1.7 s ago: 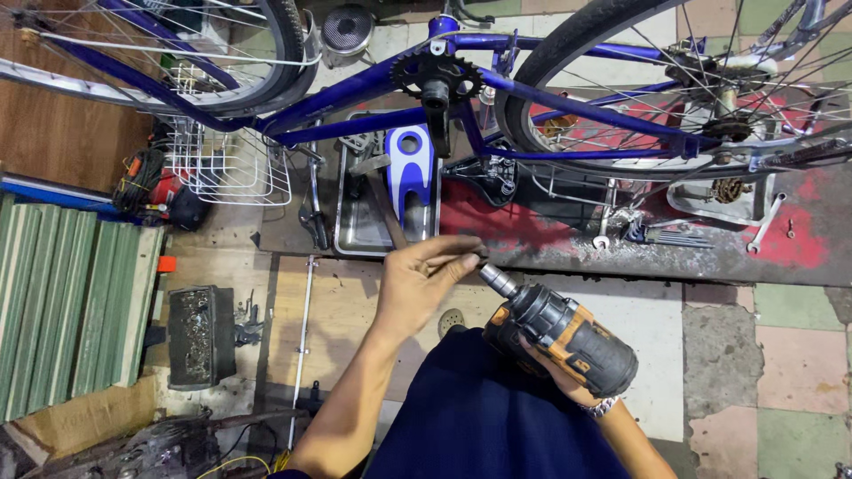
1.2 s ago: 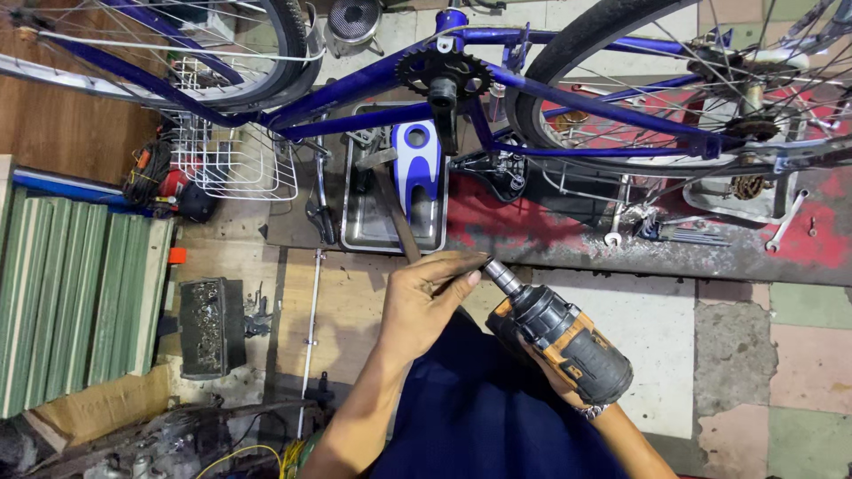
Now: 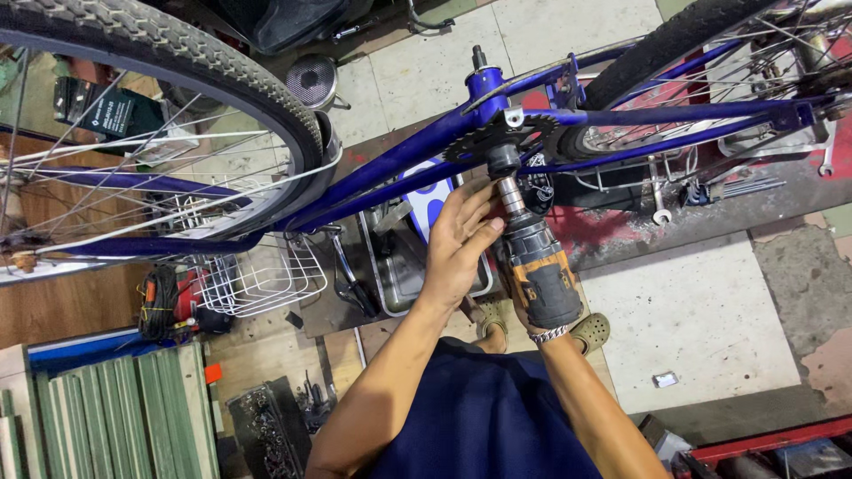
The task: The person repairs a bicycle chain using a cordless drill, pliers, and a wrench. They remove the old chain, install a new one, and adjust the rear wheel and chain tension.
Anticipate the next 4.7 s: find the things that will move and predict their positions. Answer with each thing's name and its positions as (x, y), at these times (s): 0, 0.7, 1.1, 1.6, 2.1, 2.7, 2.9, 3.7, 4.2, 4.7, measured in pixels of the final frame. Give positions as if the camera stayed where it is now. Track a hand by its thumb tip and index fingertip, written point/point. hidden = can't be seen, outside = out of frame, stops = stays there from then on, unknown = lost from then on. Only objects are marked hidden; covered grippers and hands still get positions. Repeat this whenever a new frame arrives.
orange and black cordless impact drill: (535, 266) (528, 264) (525, 260) (524, 258) (523, 257) (525, 257) (526, 258) (532, 276) (551, 290) (542, 267)
black chainring with crank arm: (501, 144) (499, 152) (499, 150) (497, 151) (499, 151) (498, 150) (497, 152) (493, 158) (501, 174) (501, 174)
left hand: (500, 224)/(486, 182) (490, 208)/(477, 181) (498, 201)/(495, 182) (500, 199)/(491, 184) (487, 196)/(474, 193) (476, 197)/(460, 198) (474, 199)/(458, 198) (477, 208)/(466, 195) (454, 300)/(445, 292) (511, 389)/(502, 385)
right hand: (506, 264)/(513, 250) (504, 259)/(514, 246) (505, 261)/(516, 248) (502, 262)/(515, 249) (509, 254)/(524, 239) (520, 248)/(541, 245) (521, 250)/(538, 233) (514, 275)/(526, 260) (546, 296)/(548, 280) (538, 277)/(533, 259)

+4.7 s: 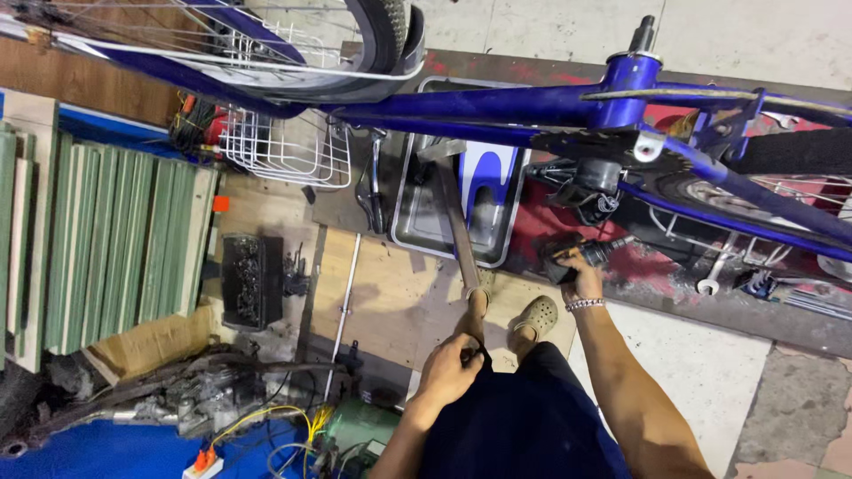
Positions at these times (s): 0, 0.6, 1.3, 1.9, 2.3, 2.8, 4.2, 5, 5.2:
black chainring with crank arm: (599, 153) (599, 153) hidden hidden hidden hidden (612, 126) (617, 133) (620, 135)
left hand: (483, 355)/(476, 347) (552, 333)/(547, 320) (720, 275)/(698, 271) (724, 282)/(722, 252) (776, 244)/(788, 237) (851, 349)/(837, 320) (596, 170)/(572, 144) (595, 179)/(591, 149) (593, 177)/(591, 151)
right hand: (564, 263)/(569, 245) (617, 288)/(625, 290) (721, 373)/(714, 365) (728, 381)/(720, 376) (737, 396)/(729, 389) (827, 384)/(824, 371) (612, 188)/(641, 157) (617, 191)/(624, 146) (631, 186)/(627, 146)

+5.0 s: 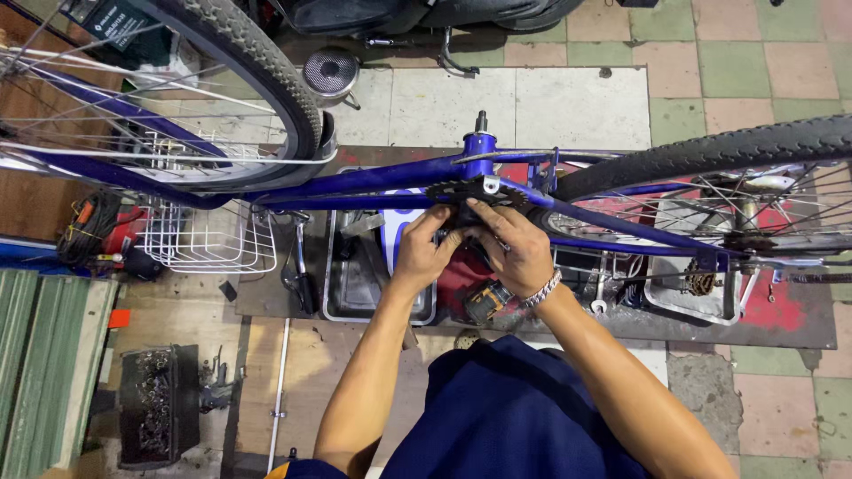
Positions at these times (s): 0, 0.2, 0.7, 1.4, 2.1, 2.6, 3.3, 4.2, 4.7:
wooden-handled hammer: (375, 250) (375, 250) (375, 250) (375, 250) (374, 251) (386, 239) (384, 269) (361, 280) (381, 318)
blue and white chain guard: (399, 226) (399, 226) (399, 226) (399, 226) (399, 226) (399, 226) (403, 225) (407, 247) (407, 247)
left hand: (467, 228)/(459, 208) (466, 228)/(460, 210) (467, 240)/(459, 219) (409, 345)/(410, 350) (418, 306)/(406, 297) (416, 285)/(402, 264) (408, 271)/(389, 257) (379, 306)/(360, 308) (381, 318)/(365, 312)
right hand: (481, 233)/(472, 201) (489, 228)/(473, 201) (485, 239)/(474, 215) (507, 332)/(512, 324) (466, 334)/(482, 300) (465, 320)/(476, 291) (468, 332)/(478, 299) (467, 331)/(477, 301) (491, 345)/(507, 320)

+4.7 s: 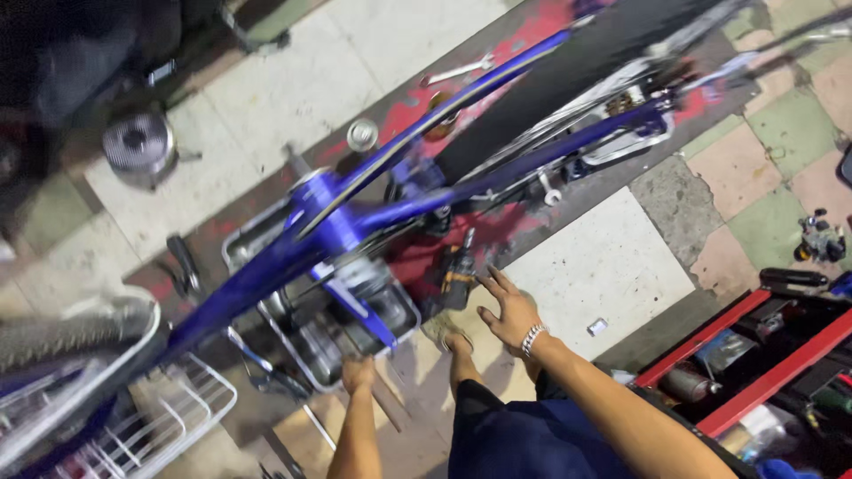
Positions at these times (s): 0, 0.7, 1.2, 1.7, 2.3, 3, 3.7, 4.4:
rusty bicycle chain: (618, 105) (618, 105) (623, 98) (608, 116) (724, 114) (821, 142) (780, 212) (801, 194)
wooden-handled hammer: (362, 373) hidden hidden hidden (401, 355) stops
left hand: (372, 347)/(353, 351) (591, 201)/(576, 197) (607, 140)/(581, 126) (581, 138)/(570, 144) (657, 162)/(654, 159) (750, 182)/(722, 161) (674, 203)/(651, 190) (696, 178)/(680, 170)
right hand: (480, 313)/(479, 279) (647, 239)/(647, 225) (690, 319)/(682, 312) (698, 288)/(689, 281) (690, 164)/(654, 173) (760, 167)/(727, 153) (739, 198)/(725, 183) (752, 177)/(723, 177)

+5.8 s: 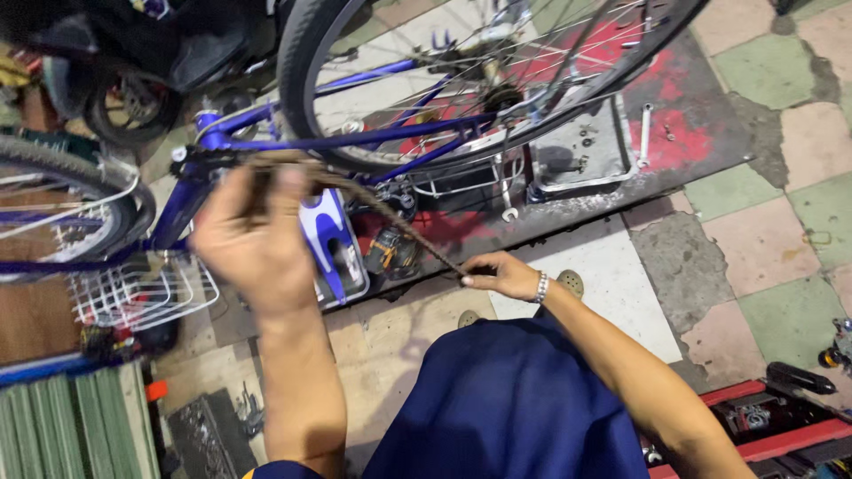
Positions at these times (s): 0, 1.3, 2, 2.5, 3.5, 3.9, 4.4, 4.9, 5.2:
rusty bicycle chain: (399, 224) (309, 163) (306, 130) (311, 134) (206, 181) (181, 188) (172, 170) (193, 168) (207, 165)
left hand: (296, 166)/(286, 155) (144, 194)/(155, 189) (156, 168)/(160, 159) (211, 190)/(219, 181) (206, 204)/(181, 183) (145, 195)/(126, 176) (155, 186)/(142, 168) (176, 189)/(169, 175) (188, 190)/(183, 176)
right hand: (466, 285)/(461, 274) (414, 146)/(420, 131) (417, 114)/(420, 104) (378, 116)/(385, 106) (214, 169)/(204, 150) (217, 200)/(212, 180) (216, 159)/(199, 143) (231, 164)/(212, 147) (245, 163)/(230, 139)

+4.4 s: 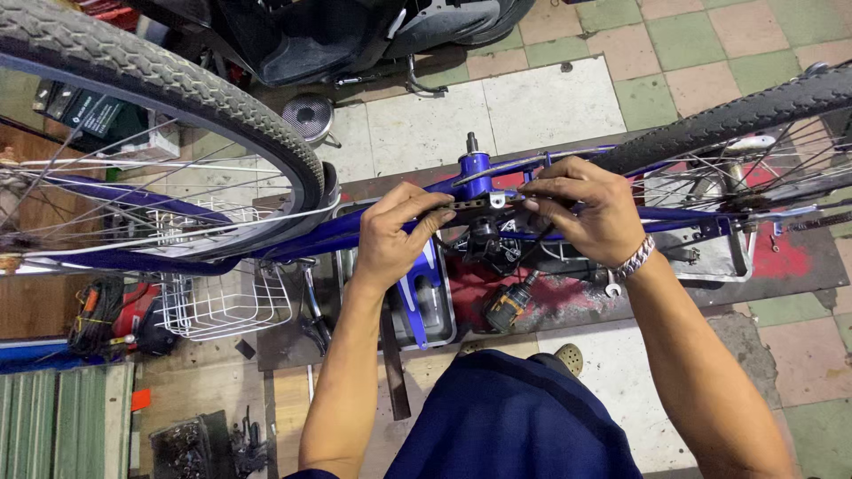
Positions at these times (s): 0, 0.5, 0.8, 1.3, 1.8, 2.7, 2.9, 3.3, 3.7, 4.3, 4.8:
rusty bicycle chain: (477, 204) (474, 202) (476, 200) (481, 215) (458, 223) (483, 233) (498, 232) (605, 203) (640, 188) (697, 191) (592, 212)
left hand: (450, 215)/(446, 194) (440, 216)/(438, 200) (437, 218)/(433, 201) (428, 238)/(416, 229) (481, 265)/(471, 265) (591, 241)/(588, 246) (606, 239)/(606, 243) (737, 244)/(735, 212) (812, 176)/(788, 165) outside (721, 191)/(736, 171)
right hand: (528, 205)/(524, 186) (520, 209)/(515, 189) (525, 209)/(525, 184) (527, 277)/(528, 265) (529, 309)/(531, 299) (570, 265)/(570, 248) (607, 261)/(610, 255) (749, 235)/(755, 218) (809, 230)/(796, 210) (830, 165)/(773, 166) (777, 189)/(773, 177)

